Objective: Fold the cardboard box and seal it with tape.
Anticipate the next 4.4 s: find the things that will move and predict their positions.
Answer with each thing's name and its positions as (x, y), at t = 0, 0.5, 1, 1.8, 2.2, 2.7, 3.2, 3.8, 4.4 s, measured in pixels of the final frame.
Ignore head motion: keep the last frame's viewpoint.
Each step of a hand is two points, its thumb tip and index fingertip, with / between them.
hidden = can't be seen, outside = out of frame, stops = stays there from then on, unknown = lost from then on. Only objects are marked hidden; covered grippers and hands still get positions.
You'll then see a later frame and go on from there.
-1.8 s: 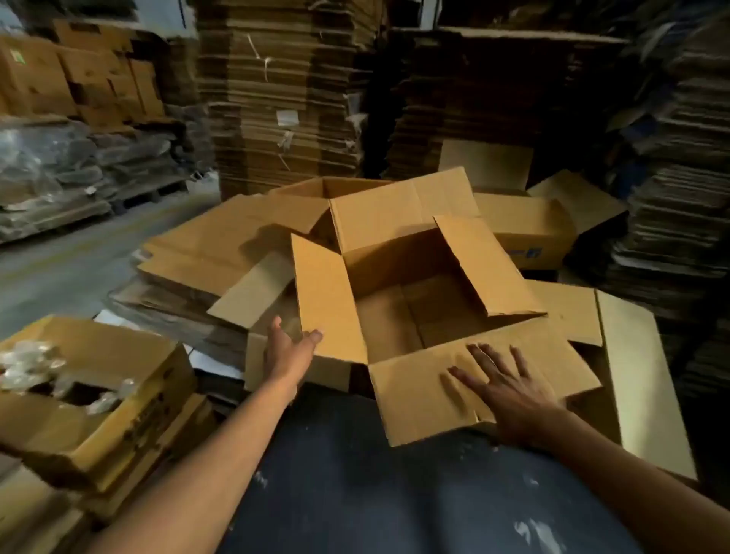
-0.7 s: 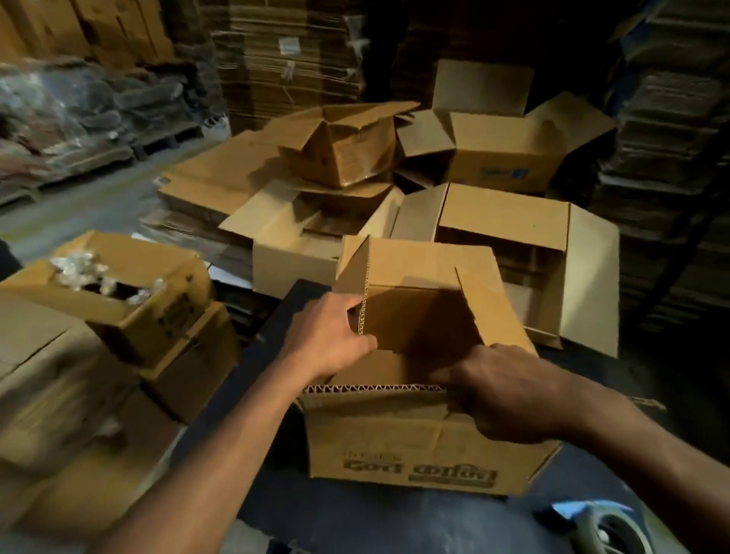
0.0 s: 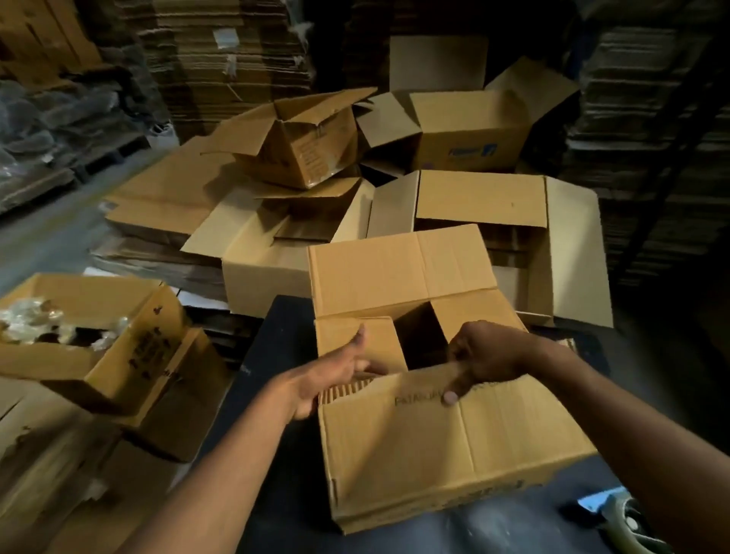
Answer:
brown Patanjali cardboard box: (428, 388) (421, 364) (434, 371) (431, 399) (433, 400) (448, 388) (440, 398) (436, 390) (436, 390)
blue tape dispenser with tape roll: (625, 520) hidden hidden (642, 515) (639, 486) (601, 313) (425, 321) (407, 329) (392, 328)
left hand: (371, 328)/(390, 372) (391, 248)/(386, 222) (430, 255)/(421, 235) (476, 384)/(449, 352) (481, 381)/(450, 345) (411, 366)/(390, 333) (388, 370)/(383, 362) (354, 305)/(388, 337) (357, 340)/(369, 345)
right hand: (444, 398)/(453, 380) (432, 381)/(463, 329) (453, 355)/(488, 329) (634, 511)/(610, 463) (630, 475)/(639, 471) (576, 334)/(570, 313) (427, 353)/(434, 314) (416, 362)/(414, 319) (399, 369)/(397, 320)

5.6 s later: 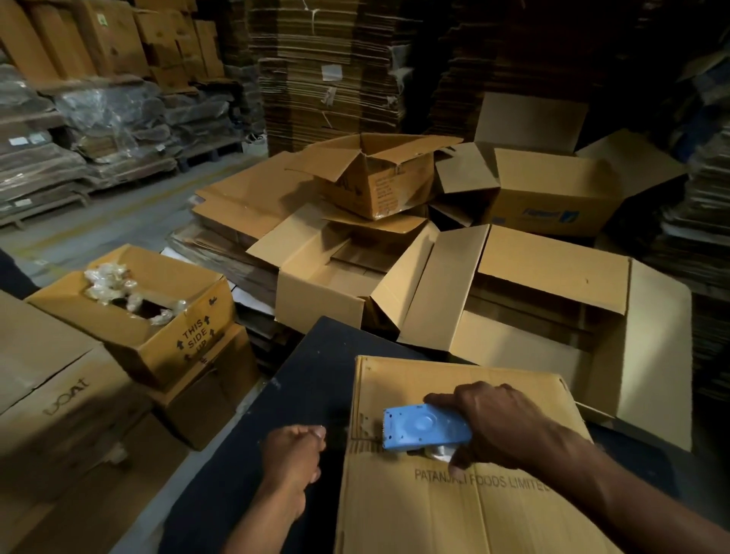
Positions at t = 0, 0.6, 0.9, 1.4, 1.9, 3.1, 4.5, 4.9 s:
brown Patanjali cardboard box: (462, 468) (462, 468) (462, 468) (470, 467) (479, 482) (420, 491) (427, 482) (421, 478)
blue tape dispenser with tape roll: (431, 431) (405, 433) (398, 430) (406, 433) (494, 457) (527, 509) outside outside
left hand: (319, 436)/(323, 438) (333, 452)/(341, 455) (332, 494)/(336, 487) (396, 490)/(370, 410) (404, 482)/(391, 416) (411, 494)/(399, 416) outside/(578, 494) outside/(566, 530)
right hand: (443, 462)/(423, 387) (420, 464)/(402, 390) (404, 472)/(391, 378) (428, 445)/(388, 415) (523, 470)/(469, 435) (528, 518)/(499, 480) outside/(642, 549) outside/(602, 538)

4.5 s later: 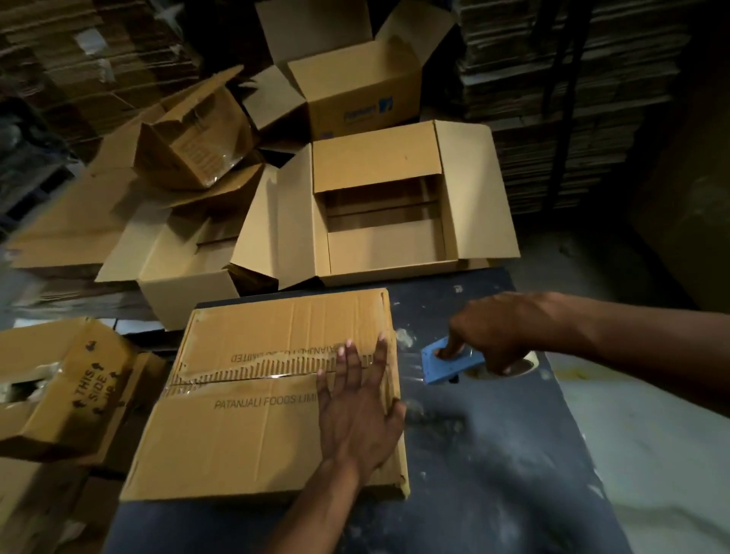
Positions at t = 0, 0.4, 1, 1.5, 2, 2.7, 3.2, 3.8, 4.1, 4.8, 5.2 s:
brown Patanjali cardboard box: (279, 394) (289, 392) (312, 367) (320, 387) (318, 386) (303, 391) (256, 392) (198, 386) (201, 383) (259, 390) (279, 389)
blue tape dispenser with tape roll: (473, 361) (426, 376) (467, 429) (477, 411) stops
left hand: (403, 397)/(377, 337) (399, 405)/(402, 366) (397, 433)/(400, 404) (380, 351)/(375, 319) (380, 351)/(374, 320) (382, 346)/(373, 319) (209, 344)/(216, 327) (140, 373)/(144, 373) (152, 390)/(151, 387) (201, 377)/(203, 336) (306, 420)/(279, 378)
right hand: (493, 367)/(437, 349) (437, 376)/(415, 358) (467, 425)/(453, 415) (473, 405)/(475, 398) (423, 304)/(413, 305) (396, 352)/(401, 338) (267, 341)/(253, 338) (159, 372)/(176, 353) (161, 368)/(181, 353) (240, 321)/(256, 299) (365, 304)/(384, 303)

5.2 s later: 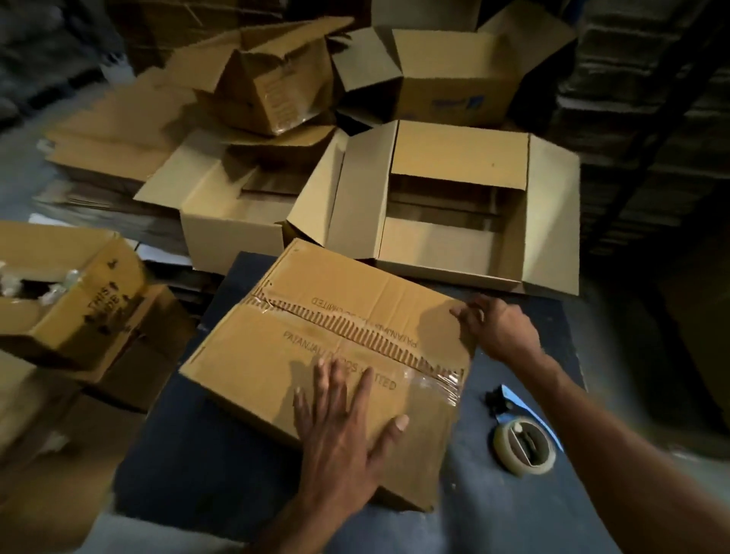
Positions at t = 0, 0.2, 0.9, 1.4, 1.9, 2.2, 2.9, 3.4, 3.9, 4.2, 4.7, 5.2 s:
brown Patanjali cardboard box: (342, 366) (358, 355) (357, 351) (364, 352) (366, 349) (366, 349) (366, 349) (366, 349) (366, 349) (366, 349) (370, 352) (354, 344)
blue tape dispenser with tape roll: (521, 434) (521, 434) (515, 433) (541, 453) (504, 460) (430, 460) (432, 419) (420, 426) (420, 425) (421, 427) (458, 418) (474, 409)
left hand: (402, 412)/(368, 359) (374, 367)/(338, 323) (468, 397)/(431, 338) (476, 406)/(457, 389) (466, 422)/(480, 439) (372, 453)/(387, 445) (268, 467)/(267, 469) (279, 469)/(282, 467) (285, 469)/(286, 486) (270, 469)/(274, 472) (368, 448)/(356, 412) (326, 437)/(324, 391)
right hand: (455, 305)/(467, 308) (478, 327)/(495, 347) (524, 437)/(525, 416) (541, 450)/(545, 422) (525, 491)/(499, 422) (453, 502)/(411, 414) (445, 432)/(389, 406) (430, 424)/(376, 418) (427, 430)/(377, 426) (427, 429)/(378, 425) (470, 413)/(418, 410) (489, 408)/(439, 395)

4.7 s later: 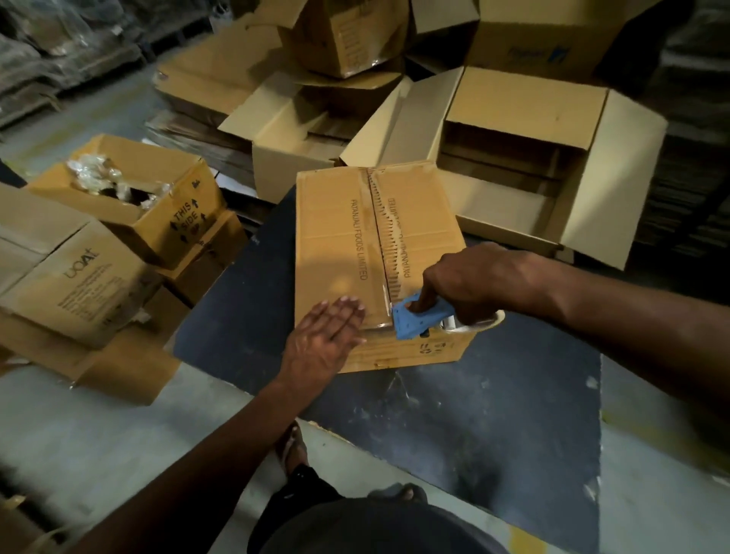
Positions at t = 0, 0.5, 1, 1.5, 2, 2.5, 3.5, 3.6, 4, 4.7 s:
brown Patanjali cardboard box: (382, 265) (370, 257) (367, 259) (370, 260) (381, 258) (389, 261) (372, 268) (377, 262) (358, 254) (357, 254)
blue tape dispenser with tape roll: (439, 316) (454, 312) (479, 315) (558, 326) (502, 333) (537, 378) (525, 363) stops
left hand: (361, 332)/(356, 302) (329, 316)/(334, 281) (409, 335)/(409, 301) (420, 343)/(410, 301) (471, 353)/(476, 305) (486, 358)/(464, 325) (474, 297)/(474, 301) (475, 296)/(475, 300) (468, 292)/(473, 299) (467, 293)/(473, 296)
right hand: (447, 308)/(404, 300) (465, 307)/(425, 293) (508, 316)/(449, 296) (590, 328)/(531, 303) (516, 328)/(483, 315) (539, 372)/(526, 357) (473, 351)/(490, 307) (453, 350)/(478, 311) (394, 309)/(468, 325) (405, 338)/(439, 325)

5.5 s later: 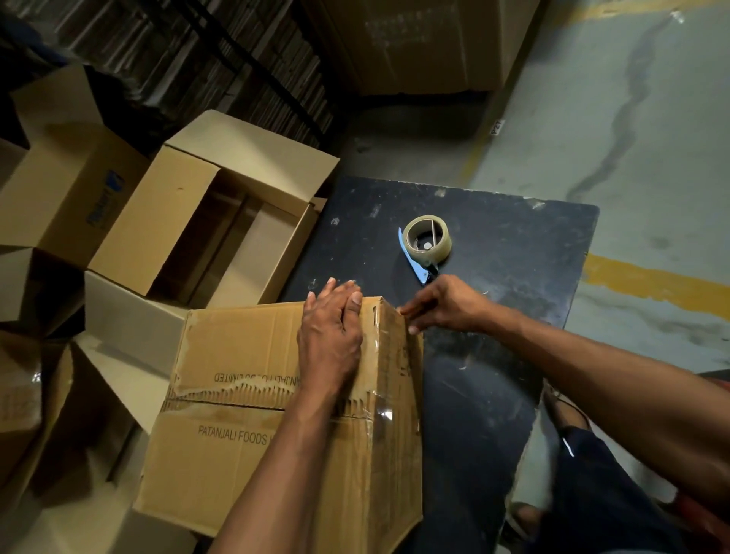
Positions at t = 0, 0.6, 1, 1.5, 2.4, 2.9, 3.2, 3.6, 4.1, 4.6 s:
brown Patanjali cardboard box: (291, 423) (290, 429) (288, 425) (285, 447) (288, 455) (288, 448) (289, 445) stops
left hand: (352, 294)/(355, 284) (351, 295)/(351, 284) (341, 306)/(314, 277) (357, 482)/(332, 422) (345, 462)/(334, 414) outside/(336, 512) outside/(337, 503) outside/(338, 502) (395, 546)/(341, 496) outside/(339, 505)
right hand: (411, 334)/(402, 316) (395, 334)/(386, 278) (375, 347)/(357, 282) (406, 367)/(357, 306) (361, 438)/(310, 360) (366, 498)/(308, 424) (384, 512)/(334, 438) (394, 506)/(337, 466) (382, 519)/(338, 464) (367, 529)/(341, 468)

